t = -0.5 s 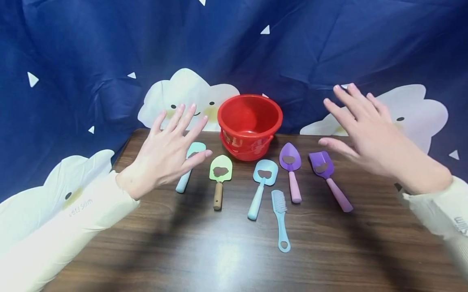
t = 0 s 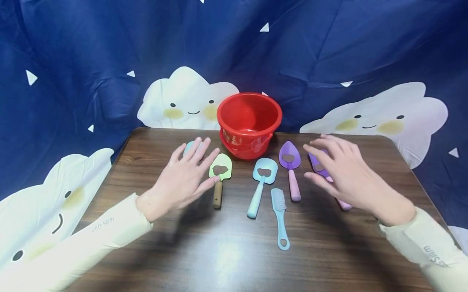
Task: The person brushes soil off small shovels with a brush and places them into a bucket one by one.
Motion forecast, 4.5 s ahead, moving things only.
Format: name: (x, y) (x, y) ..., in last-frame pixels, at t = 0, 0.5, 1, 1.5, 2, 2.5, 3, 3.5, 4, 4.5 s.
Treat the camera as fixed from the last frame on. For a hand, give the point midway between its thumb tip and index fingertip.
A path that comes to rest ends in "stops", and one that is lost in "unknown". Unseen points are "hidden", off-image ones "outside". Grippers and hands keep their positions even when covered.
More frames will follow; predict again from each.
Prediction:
blue scrub brush: (280, 216) (280, 216) (280, 216) (281, 214) (282, 217) (278, 221) (277, 222) (275, 227) (278, 224) (278, 215)
left hand: (223, 165) (234, 184) (246, 204) (254, 210) (252, 206) (254, 202) (261, 193) (266, 194) (263, 194) (259, 196)
right hand: (311, 161) (296, 202) (289, 227) (289, 229) (296, 231) (297, 234) (295, 234) (295, 235) (296, 232) (293, 225)

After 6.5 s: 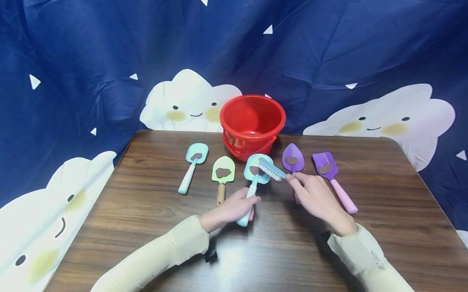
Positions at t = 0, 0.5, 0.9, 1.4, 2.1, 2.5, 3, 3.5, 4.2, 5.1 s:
blue scrub brush: (280, 173) (275, 177) (271, 177) (270, 178) (269, 175) (270, 174) (270, 170) (270, 167) (272, 165) (270, 175)
right hand: (295, 183) (286, 183) (282, 184) (281, 184) (277, 182) (278, 178) (279, 174) (279, 172) (281, 169) (280, 180)

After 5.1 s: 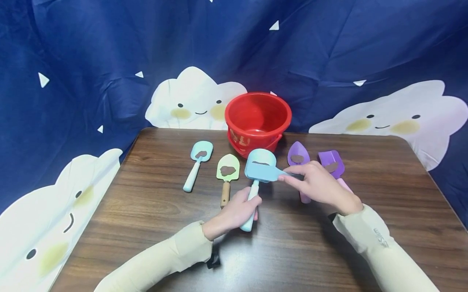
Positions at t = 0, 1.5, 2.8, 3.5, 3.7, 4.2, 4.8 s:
blue scrub brush: (275, 174) (279, 163) (276, 173) (280, 170) (279, 169) (285, 164) (280, 170)
right hand: (285, 178) (287, 168) (286, 179) (289, 174) (290, 173) (296, 172) (288, 176)

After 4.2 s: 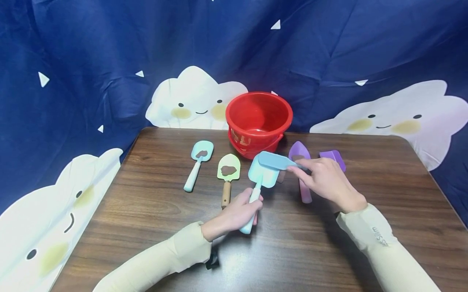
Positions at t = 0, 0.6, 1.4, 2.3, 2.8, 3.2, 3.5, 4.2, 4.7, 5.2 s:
blue scrub brush: (287, 164) (281, 170) (281, 169) (277, 175) (276, 174) (279, 168) (285, 162) (281, 170) (279, 176) (280, 172)
right hand: (297, 172) (290, 176) (289, 172) (286, 181) (285, 180) (289, 174) (293, 169) (290, 176) (291, 185) (288, 178)

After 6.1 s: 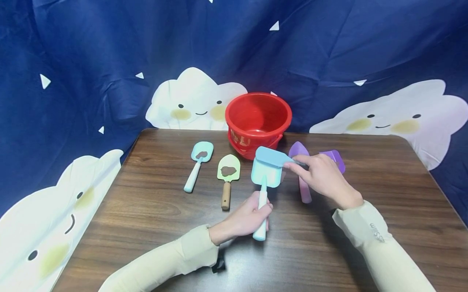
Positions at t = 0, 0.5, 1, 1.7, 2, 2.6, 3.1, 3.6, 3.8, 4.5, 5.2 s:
blue scrub brush: (285, 161) (281, 164) (279, 172) (284, 161) (285, 159) (280, 174) (283, 167) (286, 160) (285, 162) (281, 174) (287, 159)
right hand: (293, 167) (291, 170) (288, 179) (293, 166) (294, 164) (290, 181) (292, 173) (293, 164) (293, 167) (288, 180) (295, 164)

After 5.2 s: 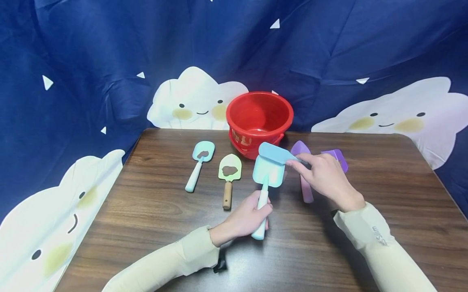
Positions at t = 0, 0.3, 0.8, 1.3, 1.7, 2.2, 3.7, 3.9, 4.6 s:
blue scrub brush: (288, 158) (290, 155) (300, 149) (303, 149) (303, 149) (301, 150) (280, 180) (280, 178) (281, 170)
right hand: (296, 164) (300, 162) (307, 156) (311, 155) (312, 155) (309, 158) (290, 187) (289, 183) (290, 179)

